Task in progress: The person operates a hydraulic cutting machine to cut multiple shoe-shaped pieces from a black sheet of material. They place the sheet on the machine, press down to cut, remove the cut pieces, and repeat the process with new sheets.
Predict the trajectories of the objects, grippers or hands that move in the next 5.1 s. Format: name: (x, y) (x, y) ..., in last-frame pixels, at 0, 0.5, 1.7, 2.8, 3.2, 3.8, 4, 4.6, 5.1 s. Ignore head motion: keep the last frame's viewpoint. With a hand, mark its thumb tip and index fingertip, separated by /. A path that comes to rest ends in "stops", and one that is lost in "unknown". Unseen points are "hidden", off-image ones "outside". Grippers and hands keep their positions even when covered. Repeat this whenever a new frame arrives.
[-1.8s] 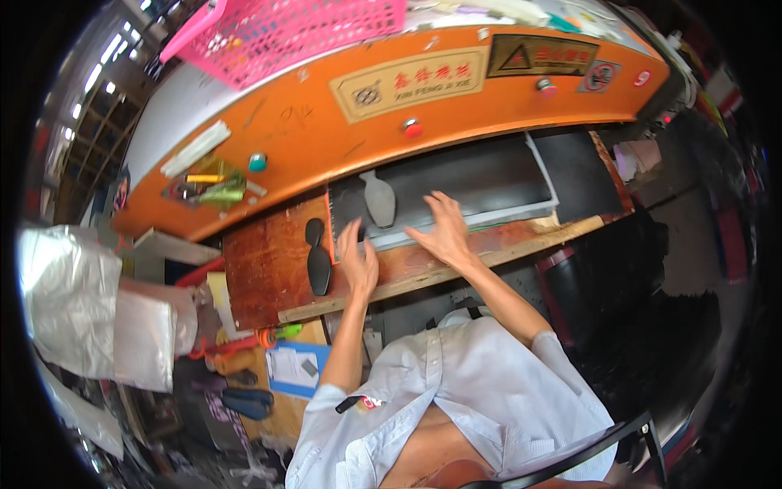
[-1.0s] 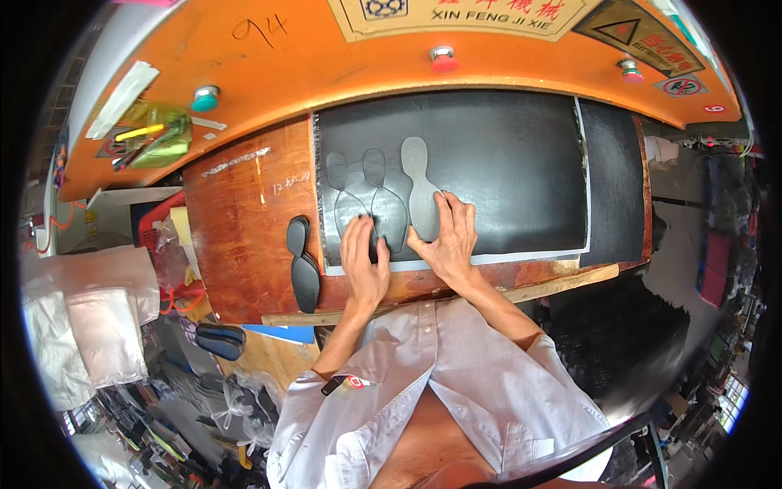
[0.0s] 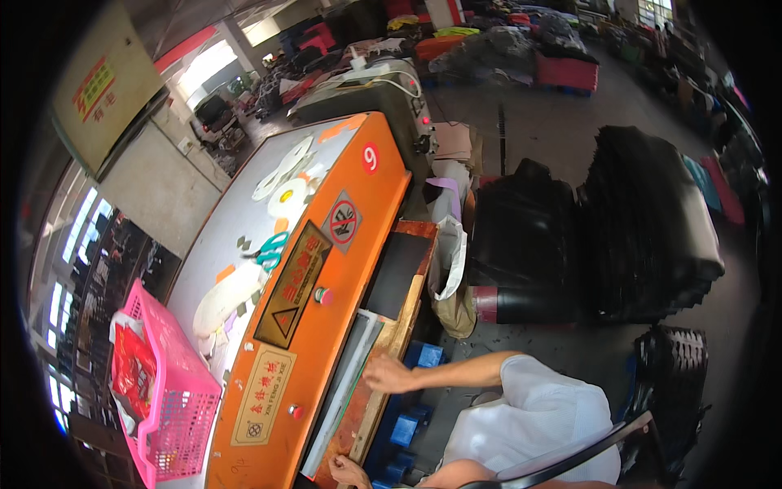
grey sole-shaped cutting die: hidden hidden (359, 395) hidden hidden (350, 401) (359, 408) (383, 394) (356, 391)
sliding wooden cutting board: (367, 355) (355, 374) (365, 420) (353, 394) (347, 392) (376, 420) (376, 420) (376, 420) (383, 399)
left hand: (335, 458)/(334, 459) (333, 450)/(336, 453) (383, 442)/(357, 441) (352, 433)/(353, 433) (351, 430)/(354, 433) (369, 434)/(353, 431) (377, 424)/(358, 420) (413, 440)/(394, 437) (397, 448)/(393, 445)
right hand: (369, 383)/(368, 379) (369, 392)/(370, 392) (376, 413)/(363, 391) (365, 320)/(365, 319) (386, 370)/(379, 366) (385, 404)/(373, 382) (380, 424)/(366, 399) (411, 408)/(394, 385) (357, 361)/(358, 352)

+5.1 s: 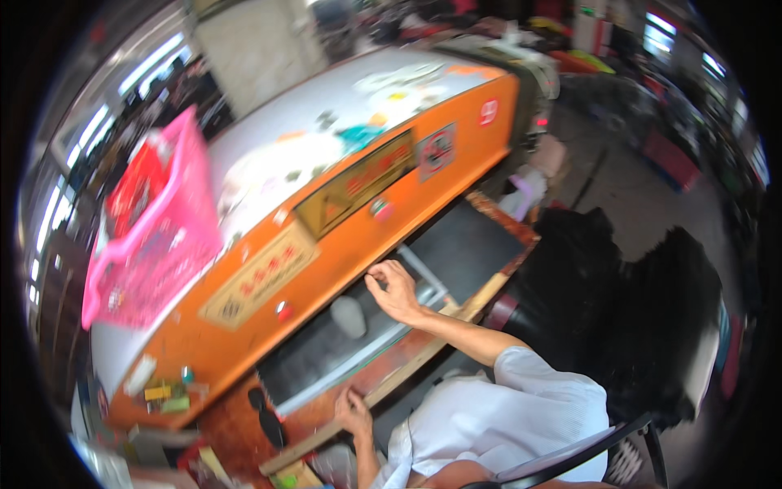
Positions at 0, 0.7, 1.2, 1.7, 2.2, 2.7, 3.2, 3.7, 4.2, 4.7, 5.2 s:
grey sole-shaped cutting die: (347, 315) (347, 315) (347, 315) (346, 306) (374, 299) (369, 285) (365, 280) (361, 275) (358, 270) (393, 304) (418, 292)
sliding wooden cutting board: (367, 336) (375, 298) (375, 309) (369, 336) (369, 336) (368, 330) (351, 305) (346, 296) (361, 314) (376, 325) (376, 325)
left hand: (350, 392)/(348, 387) (313, 358)/(312, 360) (332, 365)/(332, 367) (362, 340)/(345, 328) (385, 361)/(363, 347) (377, 381)/(374, 377) (335, 331)/(334, 331) (327, 323)/(326, 324) (354, 345)/(349, 344) (405, 336)/(381, 320) (411, 353)/(390, 338)
right hand: (366, 283)/(371, 275) (375, 327)/(375, 320) (393, 332)/(394, 331) (364, 339)/(368, 310) (404, 339)/(400, 306) (380, 313)/(382, 283) (377, 224)/(378, 222) (380, 295)/(381, 282) (406, 311)/(409, 303) (404, 327)/(406, 300) (432, 318)/(432, 288)

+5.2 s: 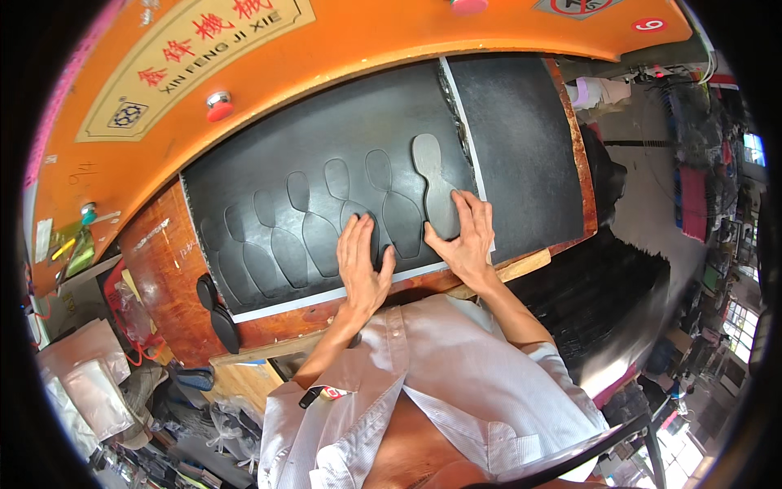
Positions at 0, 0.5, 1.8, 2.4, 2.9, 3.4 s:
grey sole-shaped cutting die: (436, 186) (419, 119) (411, 95) (447, 206) (524, 209) (526, 203)
sliding wooden cutting board: (360, 208) (346, 170) (341, 164) (369, 218) stops
stack of black material sheets: (336, 189) (336, 189) (336, 189) (336, 189) (336, 189) (345, 240)
left hand: (385, 251)/(368, 224) (326, 234)/(325, 228) (318, 197)/(314, 190) (427, 234)/(421, 201) (407, 262)/(404, 234) (238, 295)/(226, 290)
right hand: (432, 224)/(456, 191) (437, 133)/(455, 116) (413, 184)/(419, 171) (437, 235)/(461, 205) (507, 231)/(527, 215) (474, 226)/(491, 212)

